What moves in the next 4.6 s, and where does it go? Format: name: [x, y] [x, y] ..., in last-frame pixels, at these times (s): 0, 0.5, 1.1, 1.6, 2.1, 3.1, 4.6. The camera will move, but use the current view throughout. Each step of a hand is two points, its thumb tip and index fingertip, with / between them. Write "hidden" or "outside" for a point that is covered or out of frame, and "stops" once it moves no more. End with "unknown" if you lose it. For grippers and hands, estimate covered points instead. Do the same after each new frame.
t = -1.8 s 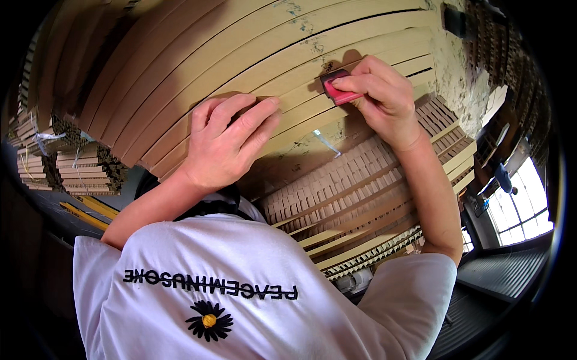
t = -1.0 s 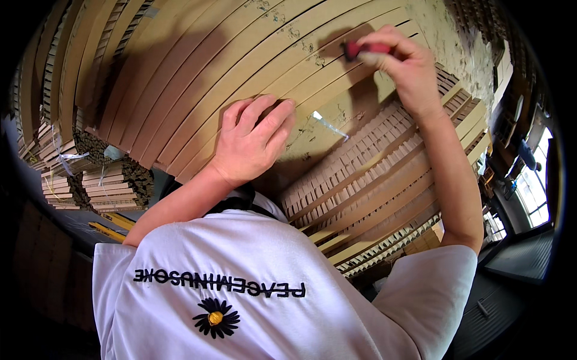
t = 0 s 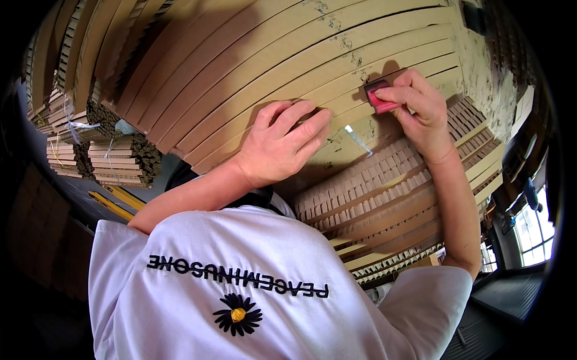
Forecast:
red hand stamp: [381, 97] [384, 97] [399, 102] [389, 109] [389, 110] [389, 108] [320, 150]
bunch of honeycomb cardboard strips: [275, 72] [275, 72] [275, 72] [275, 72] [275, 72] [275, 72] [287, 60]
left hand: [308, 140]/[321, 128] [309, 142]/[323, 130] [309, 138]/[328, 127] [307, 140]/[327, 128] [308, 140]/[327, 130] [314, 143]/[333, 128] [205, 38]/[240, 51]
right hand: [382, 103]/[379, 90] [388, 102]/[381, 91] [400, 110]/[398, 95] [393, 118]/[389, 105] [390, 117]/[389, 105] [391, 112]/[388, 109] [327, 159]/[334, 142]

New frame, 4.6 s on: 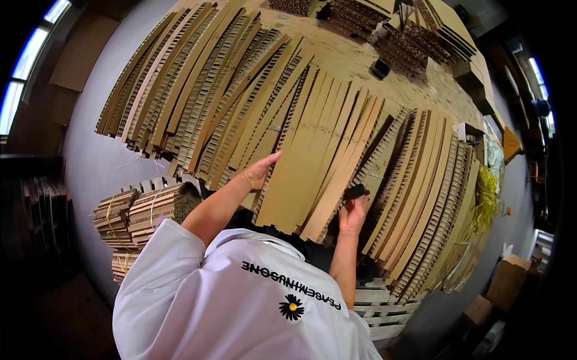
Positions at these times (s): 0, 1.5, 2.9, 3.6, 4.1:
red hand stamp: [355, 192] [331, 147] [410, 206] [377, 170] [406, 183]
bunch of honeycomb cardboard strips: [317, 153] [232, 99] [216, 98] stops
bunch of honeycomb cardboard strips: [401, 180] [401, 180] [387, 181] [343, 161] [373, 175]
left hand: [279, 151]/[294, 158] [249, 106]/[247, 96] [359, 161]/[355, 166] [333, 154]/[321, 135] [358, 169]/[345, 145]
right hand: [361, 194]/[360, 185] [341, 148]/[334, 140] [413, 207]/[415, 199] [381, 170]/[379, 163] [410, 184]/[408, 178]

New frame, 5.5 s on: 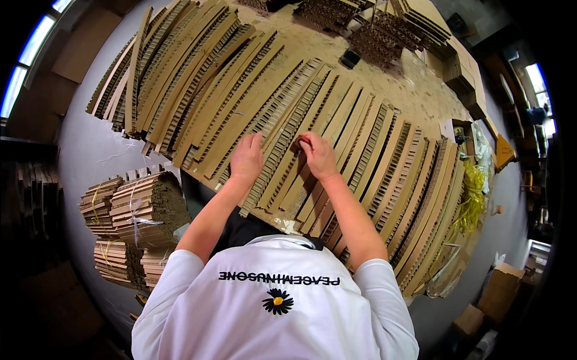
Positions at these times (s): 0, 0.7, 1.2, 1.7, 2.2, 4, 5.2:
red hand stamp: [301, 142] [325, 145] [326, 148] [321, 141] [315, 137] [334, 144] [337, 154]
bunch of honeycomb cardboard strips: [288, 144] [299, 147] [297, 149] [296, 147] [293, 144] [293, 150] [313, 154]
left hand: [261, 151]/[261, 134] [298, 185]/[290, 178] [289, 182]/[289, 169] [287, 182]/[283, 166] [282, 179]/[285, 169] [252, 133]/[241, 120] [277, 148]/[265, 128]
right hand: [301, 142]/[305, 139] [327, 142]/[328, 146] [327, 146]/[329, 150] [321, 139]/[319, 141] [315, 135]/[313, 137] [335, 141]/[333, 144] [338, 151]/[338, 160]

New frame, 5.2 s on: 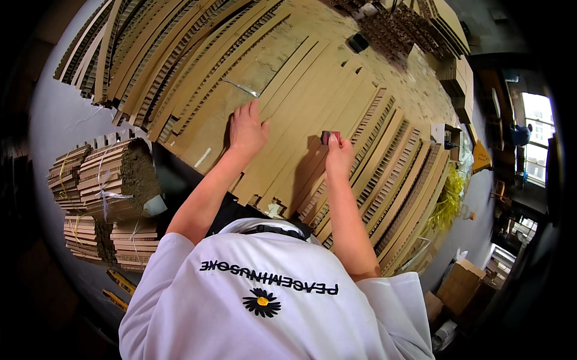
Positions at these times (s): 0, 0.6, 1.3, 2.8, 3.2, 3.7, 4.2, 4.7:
red hand stamp: [330, 138] [310, 139] [370, 42] [311, 27] [367, 45] [309, 46] [285, 51] [276, 72]
bunch of honeycomb cardboard strips: [298, 130] [279, 130] [286, 129] [286, 129] [286, 129] [282, 131] [284, 127] [276, 113]
left hand: [266, 123]/[255, 100] [247, 102]/[233, 83] [245, 111]/[233, 91] [200, 148]/[187, 139] [222, 126]/[212, 111] [243, 112]/[232, 97] [247, 110]/[236, 93] [253, 111]/[243, 92]
right hand: [331, 136]/[330, 145] [314, 135]/[310, 138] [371, 42]/[375, 42] [312, 24]/[308, 23] [371, 44]/[367, 41] [313, 46]/[308, 42] [287, 56]/[282, 48] [279, 74]/[274, 66]

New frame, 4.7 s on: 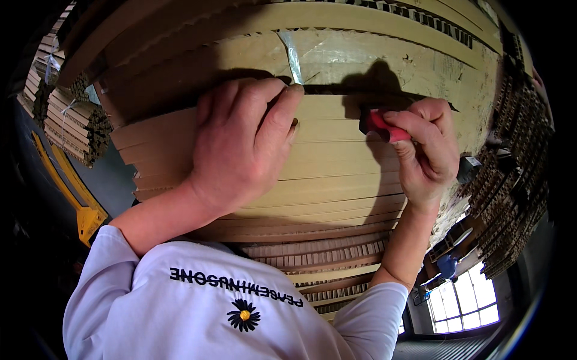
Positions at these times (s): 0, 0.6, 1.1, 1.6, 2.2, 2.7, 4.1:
red hand stamp: [383, 125] [382, 121] [379, 121] [378, 121] [394, 153] [384, 145] [430, 161]
right hand: [381, 134]/[391, 114] [374, 131]/[386, 111] [372, 132]/[383, 108] [379, 127]/[383, 108] [389, 162]/[401, 146] [379, 154]/[389, 137] [421, 164]/[435, 155]

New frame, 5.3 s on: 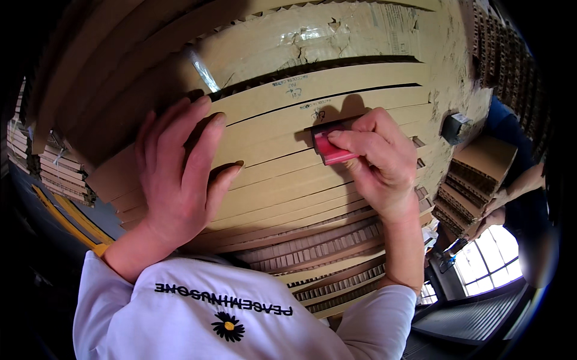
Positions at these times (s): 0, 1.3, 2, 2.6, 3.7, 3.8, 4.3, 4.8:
red hand stamp: [334, 144] [342, 157] [343, 157] [402, 136] [370, 152] [371, 162] [342, 168] [343, 165]
bunch of honeycomb cardboard strips: [275, 162] [260, 162] [264, 161] [275, 183] [284, 233] [284, 233] [273, 213] [268, 212]
left hand: [224, 168]/[220, 121] [232, 177]/[217, 98] [227, 184]/[217, 104] [210, 156]/[209, 84] unknown
right hand: [342, 149]/[335, 137] [344, 162]/[346, 151] [341, 160]/[344, 149] [402, 141]/[406, 132] [372, 154]/[369, 145] [371, 165]/[374, 155] [342, 172]/[346, 163] [342, 169]/[346, 160]

